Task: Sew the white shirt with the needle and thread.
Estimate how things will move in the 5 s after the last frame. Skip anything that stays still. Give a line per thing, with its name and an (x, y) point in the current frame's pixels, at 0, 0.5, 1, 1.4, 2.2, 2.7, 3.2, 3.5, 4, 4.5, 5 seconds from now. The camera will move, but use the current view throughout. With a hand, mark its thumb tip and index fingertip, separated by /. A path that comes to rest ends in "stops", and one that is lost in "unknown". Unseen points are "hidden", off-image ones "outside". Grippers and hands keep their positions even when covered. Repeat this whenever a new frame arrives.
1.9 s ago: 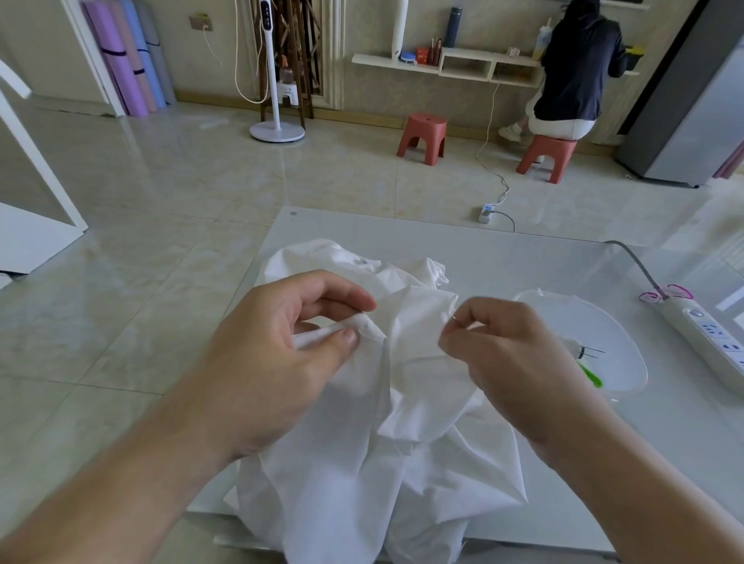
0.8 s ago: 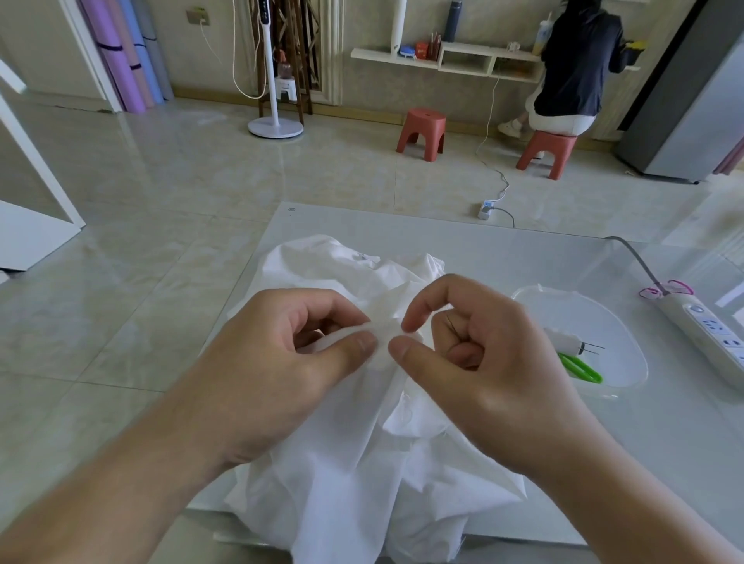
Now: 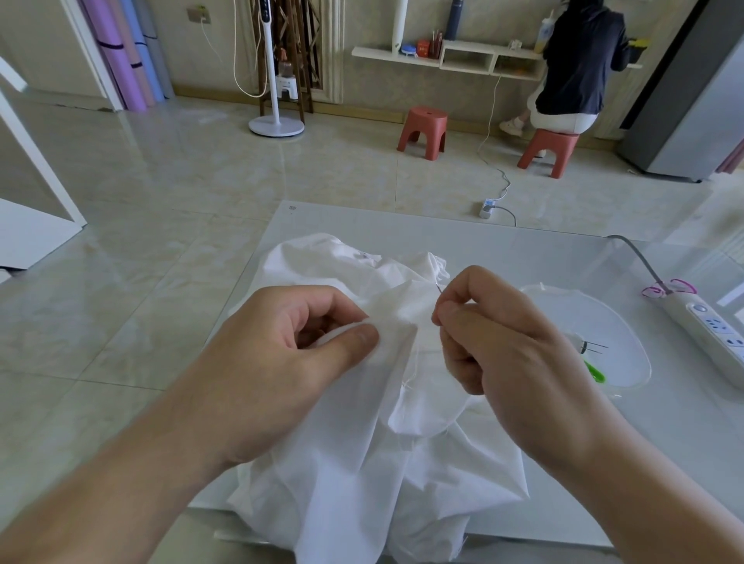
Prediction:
sewing needle with white thread: (439, 290) (409, 335) (402, 343) (402, 341) (400, 345) (401, 349) (402, 357) (403, 363) (398, 371) (392, 357) (388, 340)
left hand: (388, 331)/(378, 341) (383, 337)/(388, 339) (383, 341)/(391, 343) (383, 342)/(391, 345) (381, 344)/(388, 344) (383, 346)/(386, 346) (383, 349)/(387, 351) (400, 352)/(389, 358) (395, 363)/(389, 362) (394, 349)/(388, 346) (387, 341)/(391, 340)
right hand: (450, 313)/(453, 336) (415, 347)/(428, 360) (408, 347)/(418, 362) (423, 350)/(422, 362) (415, 350)/(424, 365) (409, 355)/(427, 372) (413, 370)/(421, 375) (412, 377)/(418, 380) (410, 386)/(414, 386) (408, 362)/(404, 367) (416, 359)/(403, 354)

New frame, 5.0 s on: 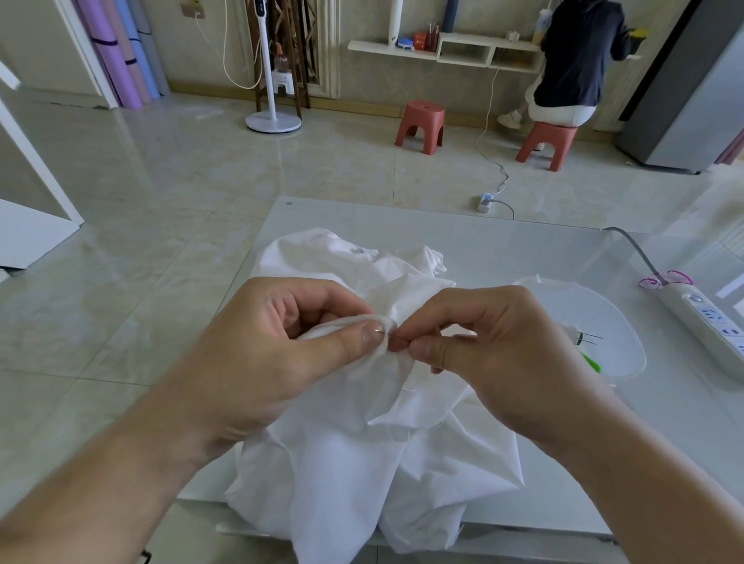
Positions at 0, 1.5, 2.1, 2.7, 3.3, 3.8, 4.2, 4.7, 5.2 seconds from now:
sewing needle with white thread: (382, 333) (470, 247) hidden hidden (455, 307) (470, 313) (427, 327) (442, 318) (455, 309)
left hand: (380, 332)/(385, 332) (373, 329)/(358, 348) (368, 324)/(380, 301) (378, 329)/(390, 347) (375, 327)/(383, 348) (376, 329)/(384, 348) (380, 331)/(386, 349) (380, 330)/(386, 353) (373, 330)/(379, 358)
right hand: (411, 351)/(397, 345) (452, 283)/(457, 294) (404, 344)/(419, 363) (438, 311)/(431, 303) (445, 313)/(439, 318) (458, 312)/(456, 327) (407, 336)/(422, 356) (386, 341)/(390, 353) (470, 334)/(464, 348)

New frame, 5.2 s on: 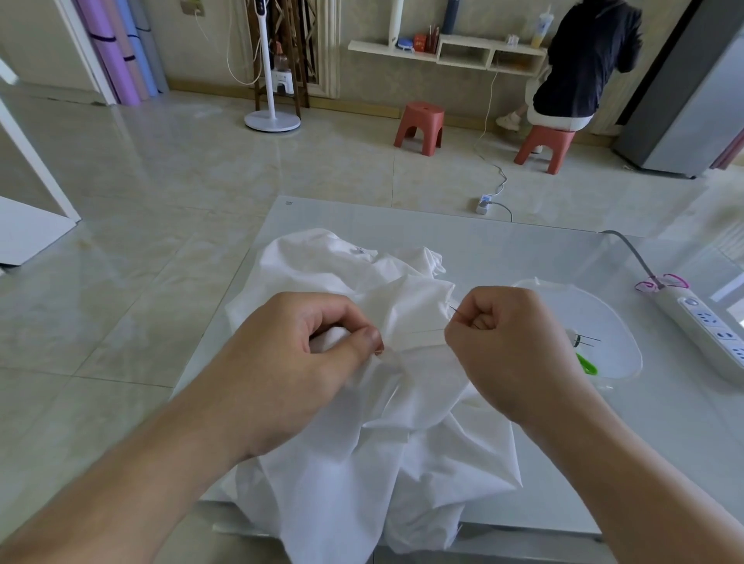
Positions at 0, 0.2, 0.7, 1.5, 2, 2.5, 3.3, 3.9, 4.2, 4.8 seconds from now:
sewing needle with white thread: (456, 310) (460, 320) (441, 334) (441, 328) (441, 324) (415, 333) (443, 326) (432, 297) (427, 282) (403, 332)
left hand: (374, 331)/(380, 359) (373, 331)/(379, 357) (381, 333)/(384, 359) (365, 319)/(372, 298) (378, 345)/(388, 317) (368, 342)/(368, 351) (370, 337)/(375, 344) (366, 329)/(374, 336) (365, 328)/(373, 334) (372, 331)/(377, 334)
right hand: (469, 335)/(464, 349) (476, 338)/(464, 345) (404, 338)/(415, 356) (437, 337)/(436, 348) (409, 330)/(416, 356) (396, 345)/(398, 345) (403, 332)/(411, 342) (412, 331)/(420, 342) (441, 306)/(432, 325) (418, 337)/(415, 345)

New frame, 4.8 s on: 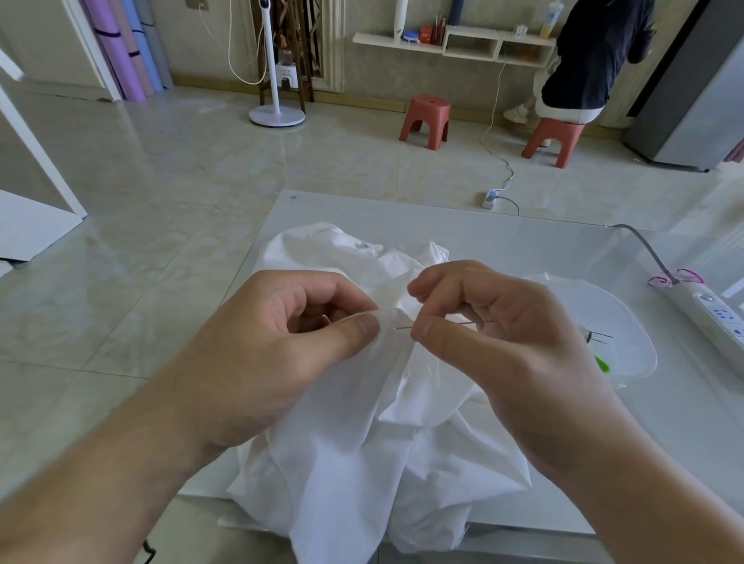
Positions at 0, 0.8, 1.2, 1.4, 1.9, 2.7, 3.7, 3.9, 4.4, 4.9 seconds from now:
sewing needle with white thread: (409, 328) (409, 331) (413, 334) (411, 335) (413, 330) (411, 337) (399, 337) (401, 336) (402, 339) (405, 347)
left hand: (377, 326)/(382, 330) (378, 331)/(391, 336) (380, 332)/(389, 337) (382, 330)/(388, 335) (382, 331)/(388, 336) (383, 334)/(389, 337) (380, 334)/(384, 341) (378, 330)/(379, 339) (379, 334)/(382, 341) (393, 341)/(393, 342)
right hand: (425, 333)/(422, 342) (426, 334)/(420, 348) (428, 338)/(423, 353) (427, 337)/(420, 351) (438, 335)/(429, 349) (432, 342)/(424, 354) (404, 336)/(413, 351) (414, 343)/(416, 351) (411, 356)/(412, 351) (411, 361)/(413, 355)

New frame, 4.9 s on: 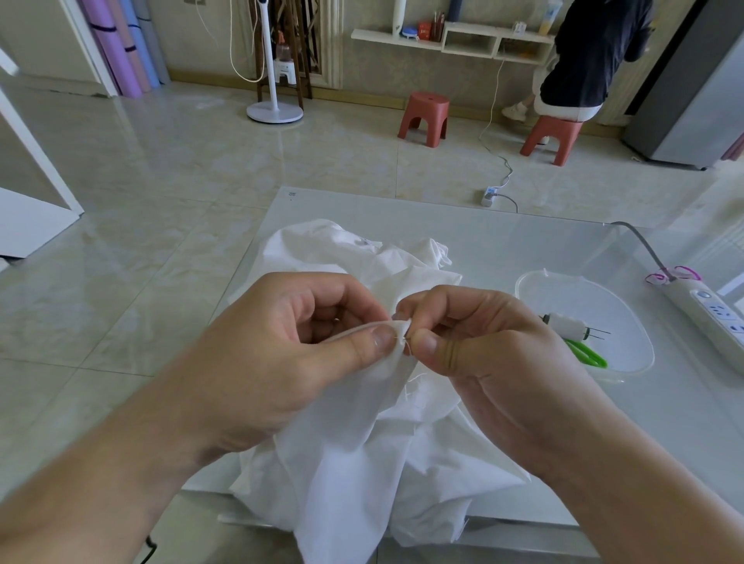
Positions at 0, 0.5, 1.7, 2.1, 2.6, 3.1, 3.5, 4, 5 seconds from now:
sewing needle with white thread: (406, 342) (393, 317) (383, 295) (429, 290) (429, 282) (481, 250) (451, 284) (471, 309) hidden
left hand: (394, 336)/(394, 337) (397, 321)/(387, 319) (411, 321)/(397, 325) (389, 330)/(377, 341) (379, 325)/(377, 338) (403, 332)/(413, 348) (398, 327)/(407, 342) (390, 326)/(400, 341) (392, 329)/(401, 344)
right hand: (411, 356)/(414, 350) (400, 338)/(395, 327) (391, 325)/(385, 303) (435, 284)/(445, 288) (452, 293)/(442, 314) (483, 275)/(482, 292) (442, 311)/(424, 307) (456, 313)/(462, 330) (397, 332)/(402, 347)

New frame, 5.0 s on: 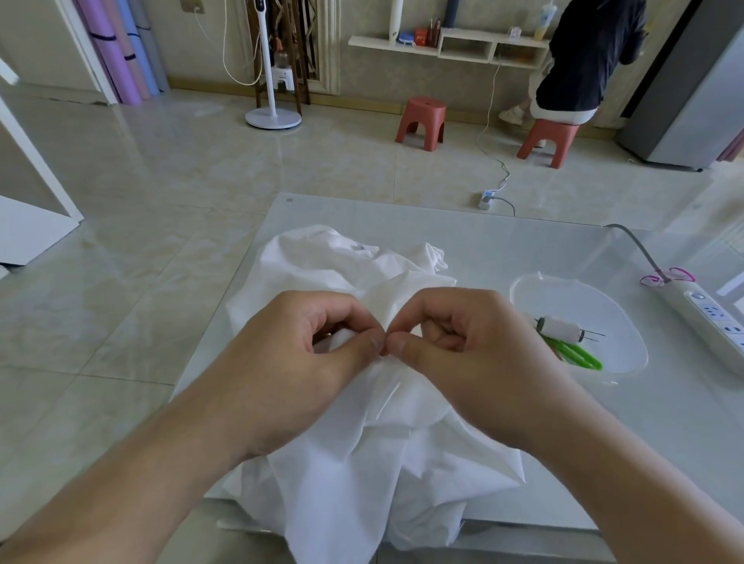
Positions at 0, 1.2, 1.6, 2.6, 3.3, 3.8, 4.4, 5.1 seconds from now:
sewing needle with white thread: hidden hidden hidden hidden (433, 325) (438, 318) (419, 317) (396, 315)
left hand: (385, 334)/(394, 349) (381, 333)/(390, 346) (375, 329)/(384, 348) (360, 324)/(378, 300) (384, 337)/(382, 324) (372, 329)/(380, 336) (372, 319)/(377, 321) (381, 323)/(379, 321)
right hand: (391, 337)/(395, 351) (392, 336)/(394, 347) (435, 325)/(440, 341) (435, 330)/(426, 318) (397, 338)/(401, 353) (405, 335)/(399, 340) (418, 304)/(399, 323) (411, 319)/(422, 338)

